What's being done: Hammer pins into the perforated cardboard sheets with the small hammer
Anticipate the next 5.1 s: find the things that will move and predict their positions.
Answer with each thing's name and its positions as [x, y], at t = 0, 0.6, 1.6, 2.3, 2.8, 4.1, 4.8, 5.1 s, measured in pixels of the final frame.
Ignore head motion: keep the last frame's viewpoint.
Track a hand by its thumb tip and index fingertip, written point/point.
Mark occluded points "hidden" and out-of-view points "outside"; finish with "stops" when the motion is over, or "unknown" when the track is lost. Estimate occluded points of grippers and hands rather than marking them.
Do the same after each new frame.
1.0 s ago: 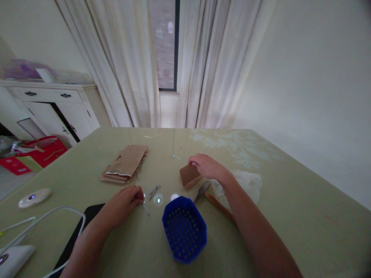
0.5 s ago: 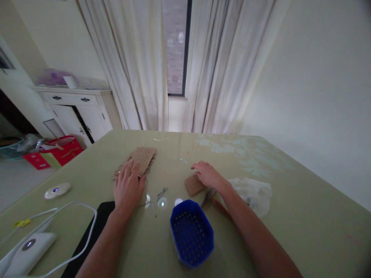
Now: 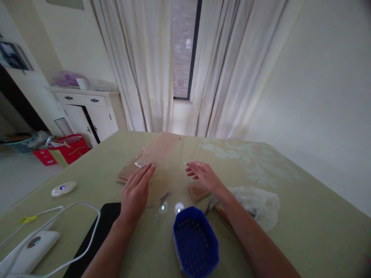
notched perforated cardboard sheet: hidden hidden [138, 167] [138, 167] [141, 162] [137, 150] [174, 178] [207, 231]
torn perforated cardboard sheet: [158, 151] [194, 159] [183, 160] [174, 153] [171, 148] hidden hidden hidden
white-edged perforated cardboard sheet: hidden [140, 165] [178, 176] [188, 162] [185, 160] [173, 150] [147, 163] [147, 163]
left hand: [146, 177]/[155, 167] [140, 183]/[140, 184] [166, 182]/[172, 177] [139, 184]/[143, 179] [137, 179]/[142, 173] [127, 167]/[128, 172] [153, 172]/[155, 167] [177, 222]/[170, 198]
right hand: [188, 162]/[185, 169] [197, 158]/[200, 164] [190, 161]/[185, 167] [191, 163]/[194, 163] [189, 165]/[192, 163] [176, 148]/[176, 150] [190, 169]/[192, 166] [225, 213]/[224, 199]

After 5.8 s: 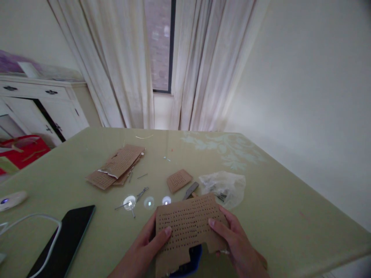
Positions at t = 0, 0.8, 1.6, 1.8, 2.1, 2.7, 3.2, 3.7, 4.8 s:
notched perforated cardboard sheet: [189, 228] [191, 229] [192, 228] [192, 228] [192, 228] [192, 228] [192, 228] [182, 204] [190, 238]
thin metal pin: hidden hidden [157, 198] [162, 201] [164, 202] [166, 204] [167, 205] [171, 203] [162, 197]
left hand: [167, 221]/[168, 207] [121, 221]/[135, 218] [157, 191]/[156, 193] [162, 196]/[162, 200] [163, 201]/[167, 204] [166, 202]/[168, 210] [166, 203]/[168, 212] [168, 204]/[172, 209] [161, 195]/[166, 201]
right hand: [209, 217]/[207, 204] [213, 215]/[203, 208] [204, 205]/[207, 205] [205, 207]/[208, 205] [205, 208]/[209, 205] [205, 207]/[209, 206] [205, 207]/[209, 206] [202, 207]/[206, 208] [226, 250]/[212, 245]

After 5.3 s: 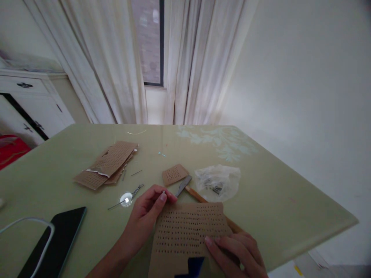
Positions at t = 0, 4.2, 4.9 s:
small wooden-handled hammer: [198, 198] [198, 198] [203, 190]
notched perforated cardboard sheet: [189, 236] [181, 241] [182, 242]
thin metal pin: [166, 195] [160, 209] [160, 213]
left hand: [167, 192]/[171, 201] [158, 210]/[163, 218] [158, 213]/[163, 221]
right hand: [227, 254]/[209, 244] [223, 248]/[218, 232] [214, 199]/[212, 200]

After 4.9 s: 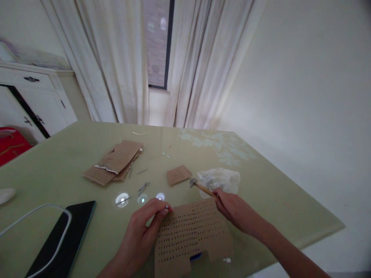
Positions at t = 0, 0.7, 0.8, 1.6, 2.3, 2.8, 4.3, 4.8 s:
small wooden-handled hammer: [205, 190] [190, 196] [191, 194] [193, 197] [198, 196] [194, 205] [205, 169] [204, 169]
notched perforated cardboard sheet: [191, 232] [191, 232] [191, 232] [191, 232] [194, 236] [194, 240] [189, 238] [189, 238]
thin metal pin: [124, 201] [124, 201] [124, 201] [124, 201] [124, 201] [124, 201] [166, 195] [168, 202]
left hand: [166, 208]/[170, 216] [166, 210]/[173, 214] [167, 210]/[173, 214] [168, 213]/[173, 212] [172, 227]/[174, 207] [172, 229]/[173, 206] [163, 192]/[165, 195] [167, 203]/[168, 210]
right hand: [215, 199]/[213, 200] [206, 206]/[206, 213] [206, 207]/[206, 214] [208, 207]/[206, 213] [214, 205]/[212, 213] [207, 214]/[209, 223] [207, 176]/[199, 177] [207, 176]/[199, 177]

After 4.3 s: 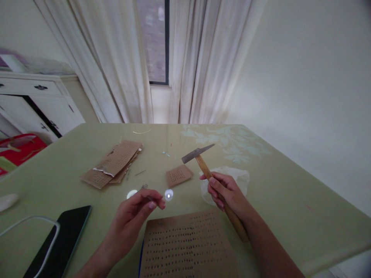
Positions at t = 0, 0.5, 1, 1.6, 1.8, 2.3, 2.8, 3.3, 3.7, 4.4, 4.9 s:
small wooden-handled hammer: [206, 170] [205, 170] [204, 170] [203, 170] [203, 170] [202, 171] [202, 170] [201, 179] [197, 201] [197, 206] [196, 208]
thin metal pin: [157, 202] [161, 209] [163, 212] [164, 213] [164, 213] [164, 212] [164, 212] [164, 214] [165, 216] [166, 218] [166, 219]
left hand: [156, 198]/[159, 200] [163, 209]/[164, 216] [164, 211]/[166, 220] [165, 213]/[167, 223] [165, 212]/[167, 222] [165, 212]/[167, 223] [165, 212]/[167, 224] [164, 213]/[167, 226] [164, 214]/[167, 226] [165, 215]/[171, 226] [166, 217]/[172, 226]
right hand: [208, 178]/[200, 179] [208, 178]/[200, 179] [207, 179]/[199, 179] [206, 179]/[199, 180] [206, 180]/[199, 180] [206, 180]/[199, 181] [206, 180]/[199, 181] [208, 189]/[203, 195] [210, 220]/[216, 228] [209, 225]/[214, 232] [210, 225]/[214, 231]

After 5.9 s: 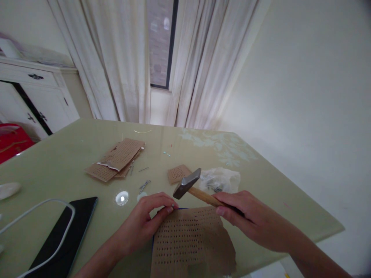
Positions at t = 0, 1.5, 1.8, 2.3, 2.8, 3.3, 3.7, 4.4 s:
small wooden-handled hammer: [203, 196] [211, 190] [210, 190] [210, 188] [197, 198] [202, 195] [204, 194] [195, 201]
thin metal pin: [173, 208] [170, 200] [172, 201] [173, 204] [172, 207] [174, 207] [172, 207] hidden
left hand: [173, 205]/[178, 211] [169, 198]/[173, 208] [171, 200]/[175, 208] [172, 202]/[175, 213] [172, 205]/[175, 217] [173, 206]/[179, 217] [169, 206]/[177, 203] [171, 226]/[176, 213]
right hand: [216, 208]/[220, 217] [205, 204]/[213, 204] [205, 204]/[213, 204] [210, 197]/[216, 202] [208, 208]/[220, 218] [208, 208]/[222, 218] [209, 205]/[223, 217] [203, 213]/[216, 221]

